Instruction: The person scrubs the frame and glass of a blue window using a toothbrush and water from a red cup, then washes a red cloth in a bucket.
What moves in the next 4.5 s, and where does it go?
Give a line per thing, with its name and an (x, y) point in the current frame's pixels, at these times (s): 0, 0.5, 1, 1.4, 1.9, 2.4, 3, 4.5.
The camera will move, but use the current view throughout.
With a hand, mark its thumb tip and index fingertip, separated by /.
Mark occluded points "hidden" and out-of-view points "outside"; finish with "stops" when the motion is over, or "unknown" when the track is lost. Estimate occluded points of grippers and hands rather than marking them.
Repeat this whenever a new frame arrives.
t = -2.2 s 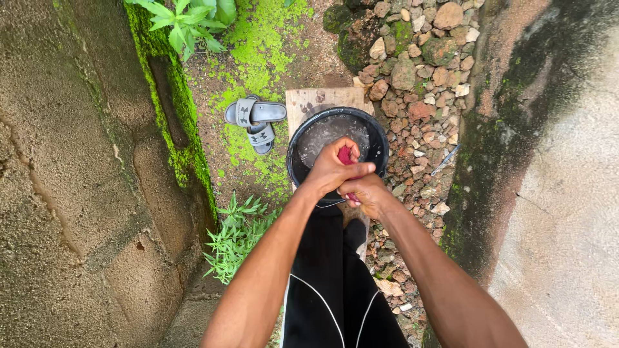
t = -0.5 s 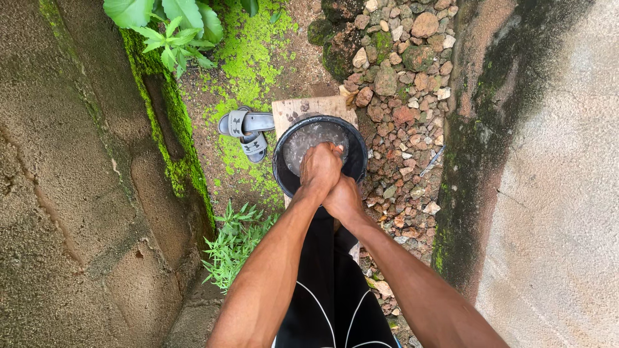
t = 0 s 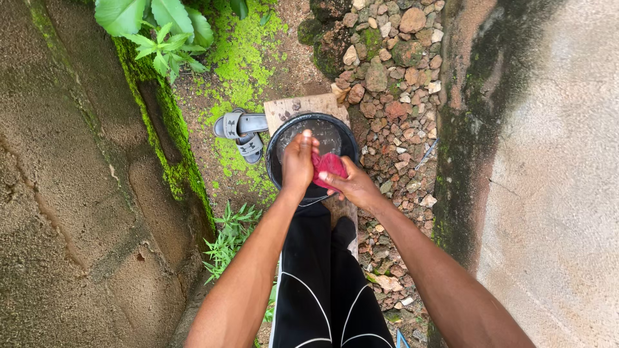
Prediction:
red cloth: (329, 170) (353, 170) (424, 258) (462, 321) outside outside outside outside
left hand: (309, 133)/(317, 146) (338, 153)/(322, 149) (368, 253)/(384, 240) (422, 283)/(432, 276) (546, 341)/(540, 345) (526, 336)/(519, 322) outside outside
right hand: (322, 175)/(328, 169) (384, 172)/(372, 166) (460, 276)/(452, 265) outside/(483, 344) outside outside outside outside

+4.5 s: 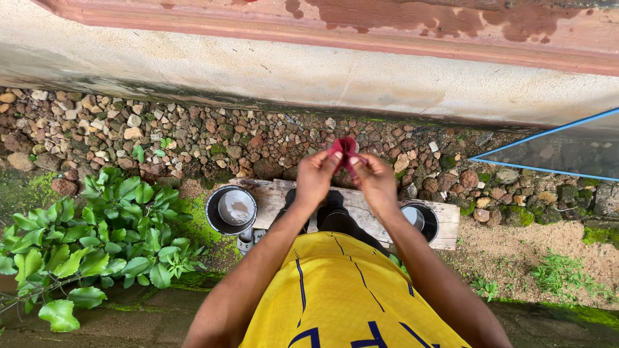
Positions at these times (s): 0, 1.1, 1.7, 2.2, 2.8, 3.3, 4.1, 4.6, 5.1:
red cloth: (344, 153) (338, 150) (337, 154) (330, 170) (345, 172) (348, 168) (335, 161) stops
left hand: (338, 157)/(343, 154) (330, 164)/(333, 158) (333, 167)/(337, 150) (318, 148)/(327, 146) (298, 156)/(311, 145) (332, 179)/(340, 176) (322, 174)/(319, 161) (316, 176)/(304, 164) (315, 169)/(308, 158)
right hand: (354, 163)/(351, 163) (341, 167)/(335, 167) (341, 176)/(339, 168) (344, 185)/(338, 179) (367, 163)/(354, 155) (371, 167)/(367, 146) (359, 176)/(386, 132) (362, 172)/(362, 150) (362, 166)/(365, 154)

